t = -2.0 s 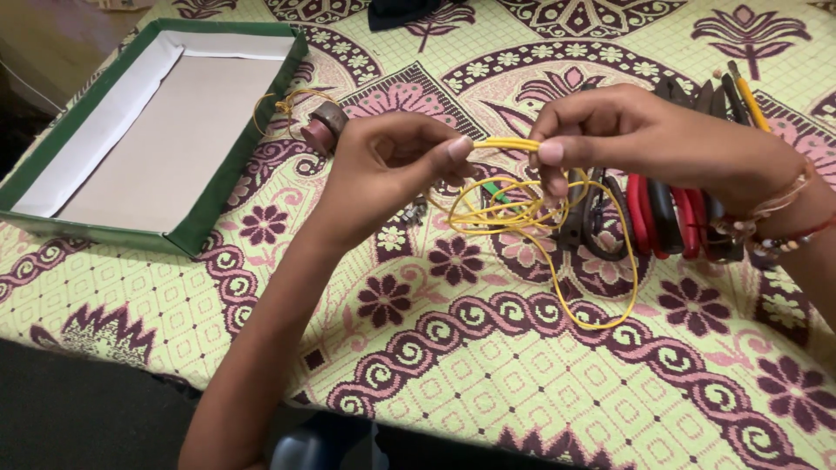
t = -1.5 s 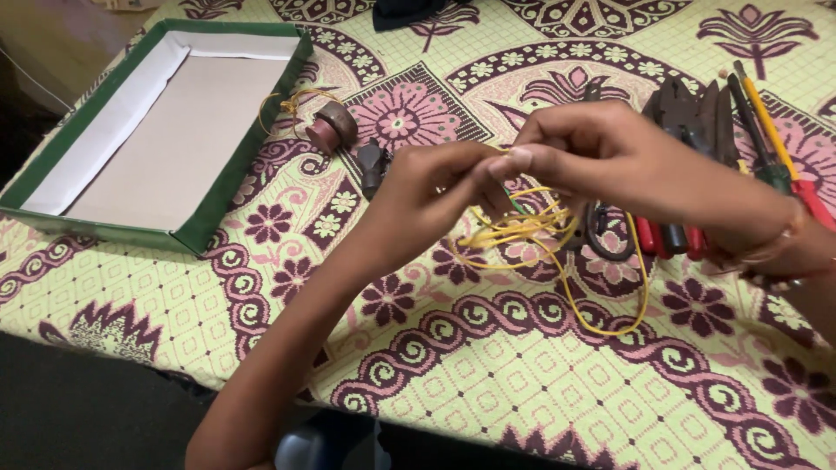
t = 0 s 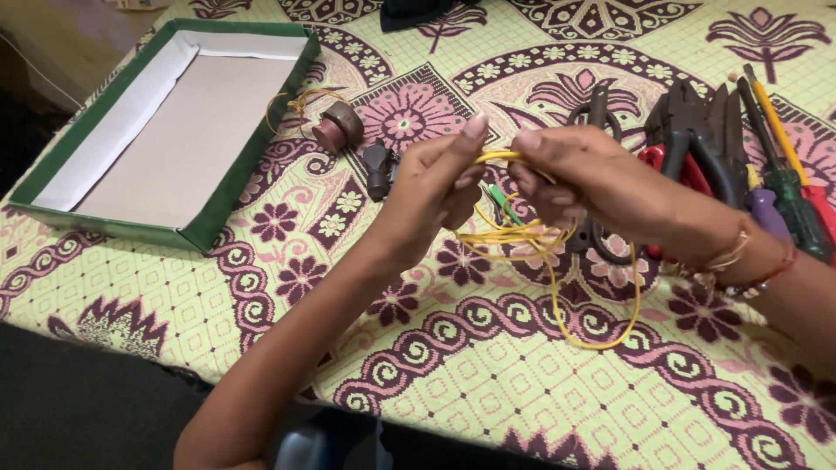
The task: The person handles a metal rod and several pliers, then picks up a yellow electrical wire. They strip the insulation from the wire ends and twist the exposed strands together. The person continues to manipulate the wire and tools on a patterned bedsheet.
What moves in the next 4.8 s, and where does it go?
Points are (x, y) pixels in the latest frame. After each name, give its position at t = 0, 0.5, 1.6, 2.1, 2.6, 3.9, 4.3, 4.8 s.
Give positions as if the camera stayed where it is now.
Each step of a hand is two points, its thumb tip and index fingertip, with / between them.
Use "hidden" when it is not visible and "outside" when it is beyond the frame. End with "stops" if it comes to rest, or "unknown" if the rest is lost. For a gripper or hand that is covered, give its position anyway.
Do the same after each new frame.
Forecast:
yellow electrical wire: (533, 232) (541, 212) (525, 217) (518, 240) (538, 227) (539, 228) (538, 233) (533, 223)
left hand: (471, 126)/(451, 185) (477, 150)/(435, 208) (440, 111)/(430, 179) (471, 128)/(463, 196) (473, 130)/(478, 201) (465, 121)/(452, 188) (494, 136)/(466, 202) (425, 101)/(420, 168)
right hand: (528, 137)/(540, 190) (545, 127)/(572, 170) (533, 123)/(548, 172) (534, 128)/(540, 195) (506, 167)/(516, 205) (542, 120)/(558, 188) (512, 158)/(529, 206) (518, 139)/(536, 187)

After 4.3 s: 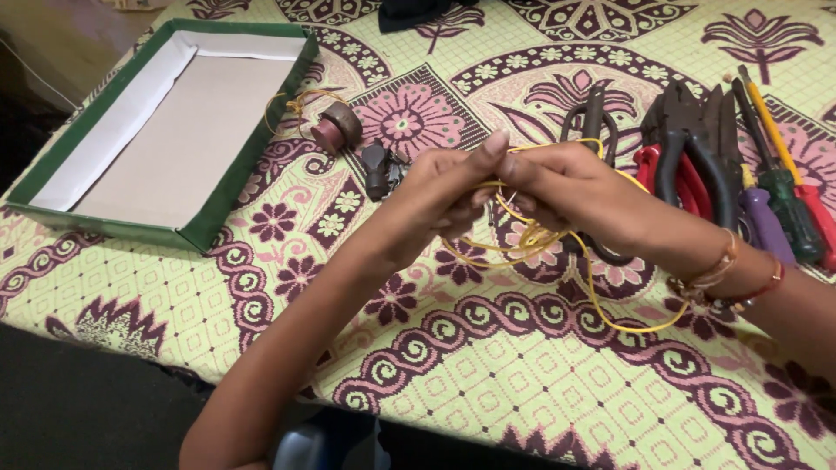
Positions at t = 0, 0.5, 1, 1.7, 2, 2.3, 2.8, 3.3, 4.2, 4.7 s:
yellow electrical wire: (538, 236) (533, 226) (488, 230) (495, 209) (500, 215) (479, 198) (503, 191) (532, 224) (508, 183) (501, 156)
left hand: (495, 142)/(468, 206) (428, 106)/(423, 172) (503, 151)/(510, 206) (479, 128)/(507, 174) (480, 129)/(457, 191) (432, 100)/(418, 163) (455, 129)/(437, 191) (489, 158)/(500, 217) (497, 147)/(485, 211) (458, 127)/(479, 161)
right hand: (513, 163)/(529, 210) (519, 144)/(537, 191) (524, 174)/(529, 215) (534, 164)/(555, 200) (525, 154)/(538, 204) (554, 137)/(513, 172) (566, 129)/(587, 160) (525, 170)/(504, 182) (529, 162)/(554, 210) (566, 97)/(594, 157)

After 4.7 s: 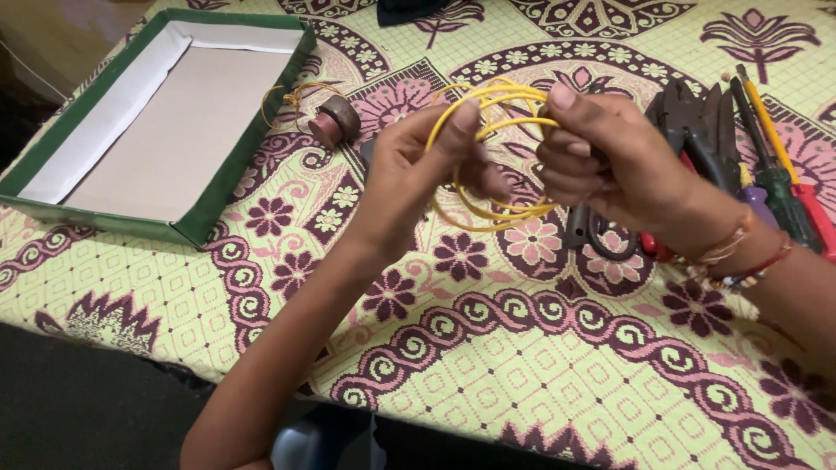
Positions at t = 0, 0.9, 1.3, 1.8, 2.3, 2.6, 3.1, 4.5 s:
yellow electrical wire: (503, 150) (491, 176) (486, 195) (495, 199) (517, 202) (517, 212) (510, 190) (499, 144)
left hand: (462, 119)/(481, 155) (463, 119)/(486, 167) (472, 129)/(473, 171) (477, 136)/(471, 198) (495, 157)/(470, 219) (496, 176)/(472, 262) (456, 118)/(476, 196) (400, 85)/(391, 161)
right hand: (569, 91)/(595, 153) (559, 97)/(583, 165) (520, 139)/(557, 190) (512, 166)/(550, 209) (540, 148)/(565, 207) (521, 191)/(540, 230) (552, 100)/(585, 163) (539, 213)/(517, 173)

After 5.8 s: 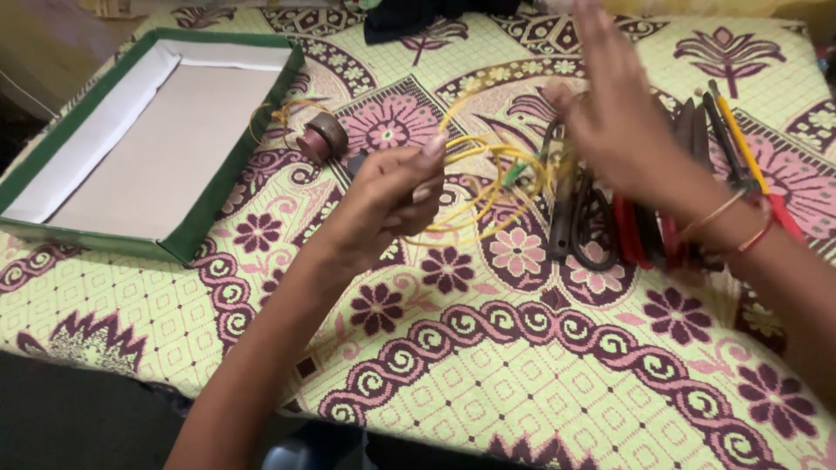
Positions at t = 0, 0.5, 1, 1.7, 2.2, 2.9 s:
yellow electrical wire: (483, 170) (504, 178) (515, 217) (508, 200) (510, 191) (499, 207)
left hand: (437, 148)/(411, 201) (461, 162)/(438, 208) (507, 242)/(487, 260) (453, 150)/(452, 217) (423, 129)/(443, 220) (450, 151)/(440, 211)
right hand: (548, 76)/outside (504, 210)/(489, 163) (523, 220)/(510, 217) (520, 215)/(521, 224) (569, 125)/(571, 195) (531, 162)/(538, 213)

